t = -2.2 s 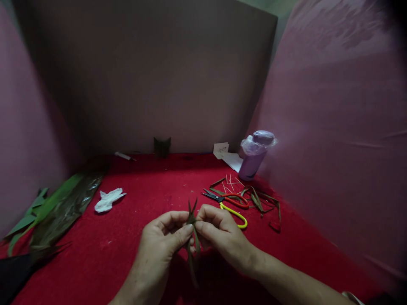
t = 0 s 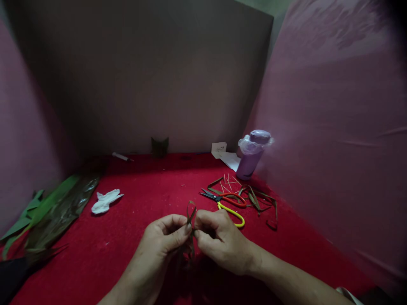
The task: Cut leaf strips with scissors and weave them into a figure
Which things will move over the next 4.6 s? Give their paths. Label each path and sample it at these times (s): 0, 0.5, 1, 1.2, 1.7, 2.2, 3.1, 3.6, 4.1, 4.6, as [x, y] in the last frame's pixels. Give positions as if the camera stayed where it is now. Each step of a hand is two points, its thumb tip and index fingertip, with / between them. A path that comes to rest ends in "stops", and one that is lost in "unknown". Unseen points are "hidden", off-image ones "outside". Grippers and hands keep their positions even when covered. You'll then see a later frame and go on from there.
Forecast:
woven green leaf-strip figure: [191, 230] [188, 230] [185, 225] [185, 221] [180, 218] [177, 215] [185, 220] stops
left hand: [194, 227]/[190, 230] [191, 220]/[188, 227] [188, 213]/[187, 220] [188, 212]/[185, 216] [181, 209]/[178, 211] [181, 207]/[174, 211] [187, 211]/[184, 215] [187, 213]/[183, 212] [188, 213]/[183, 213] [189, 213]/[183, 218]
right hand: [199, 234]/[205, 240] [199, 221]/[203, 228] [197, 213]/[201, 220] [197, 209]/[204, 217] [192, 236]/[187, 241] [187, 245]/[189, 249] [196, 223]/[188, 222] [198, 220]/[195, 223] [199, 220]/[195, 226] [199, 216]/[196, 222]

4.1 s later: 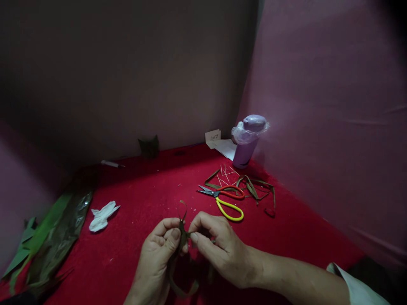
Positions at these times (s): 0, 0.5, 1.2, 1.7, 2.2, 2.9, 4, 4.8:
woven green leaf-strip figure: [182, 236] [180, 238] [190, 249] [189, 255] [191, 257] [192, 260] stops
left hand: [183, 230]/[179, 226] [183, 231]/[179, 234] [186, 249]/[183, 251] [180, 258]/[187, 263] [183, 264]/[195, 262] [186, 256]/[194, 269] [179, 257]/[193, 253] [178, 258]/[191, 253]
right hand: [195, 235]/[191, 243] [194, 232]/[191, 240] [206, 245]/[192, 242] [192, 240]/[185, 239] [191, 249]/[198, 247] [209, 261]/[202, 277] [198, 259]/[202, 269] [193, 260]/[203, 263]

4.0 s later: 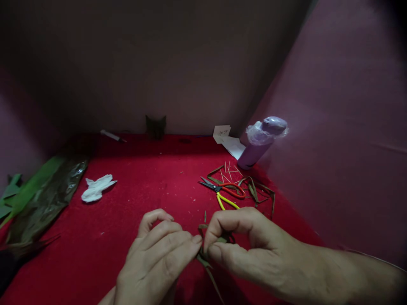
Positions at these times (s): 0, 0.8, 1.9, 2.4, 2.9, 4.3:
right hand: [211, 252]/[215, 263] [204, 251]/[214, 256] [219, 252]/[219, 269] [217, 251]/[214, 266] [217, 245]/[215, 256] [219, 246]/[222, 256]

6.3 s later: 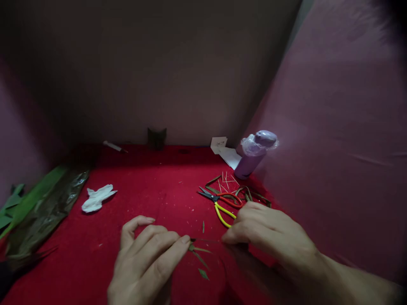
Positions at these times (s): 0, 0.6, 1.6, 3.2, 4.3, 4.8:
woven green leaf-strip figure: [191, 248] [192, 241] [189, 233] [203, 261] [200, 262] [200, 255]
left hand: [173, 245]/[190, 242] [168, 245]/[187, 240] [167, 242]/[184, 233] unknown
right hand: [238, 240]/[231, 254] [243, 268]/[229, 279] [241, 274]/[222, 271] [213, 259]/[211, 265] [228, 253]/[226, 259] [223, 230]/[217, 237]

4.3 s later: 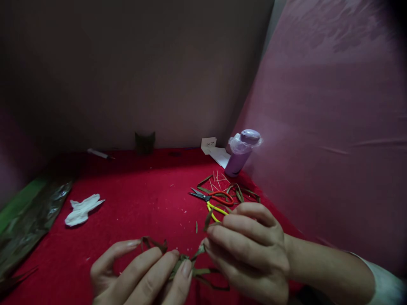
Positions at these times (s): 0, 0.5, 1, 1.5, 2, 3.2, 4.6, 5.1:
woven green leaf-strip figure: [189, 262] [190, 255] [188, 253] [188, 250] [188, 252] [179, 261] [169, 244] [161, 238]
left hand: [168, 271]/[185, 273] [179, 269]/[185, 265] [171, 270]/[181, 261] [170, 267]/[179, 258] [171, 269]/[179, 258] [165, 269]/[170, 261] [164, 241]/[158, 235] [162, 233]/[154, 226]
right hand: [215, 249]/[214, 255] [210, 228]/[205, 236] [212, 231]/[199, 228] [211, 233]/[200, 234] [201, 239]/[207, 239] [201, 264]/[202, 256] [203, 224]/[201, 225] [194, 252]/[197, 250]

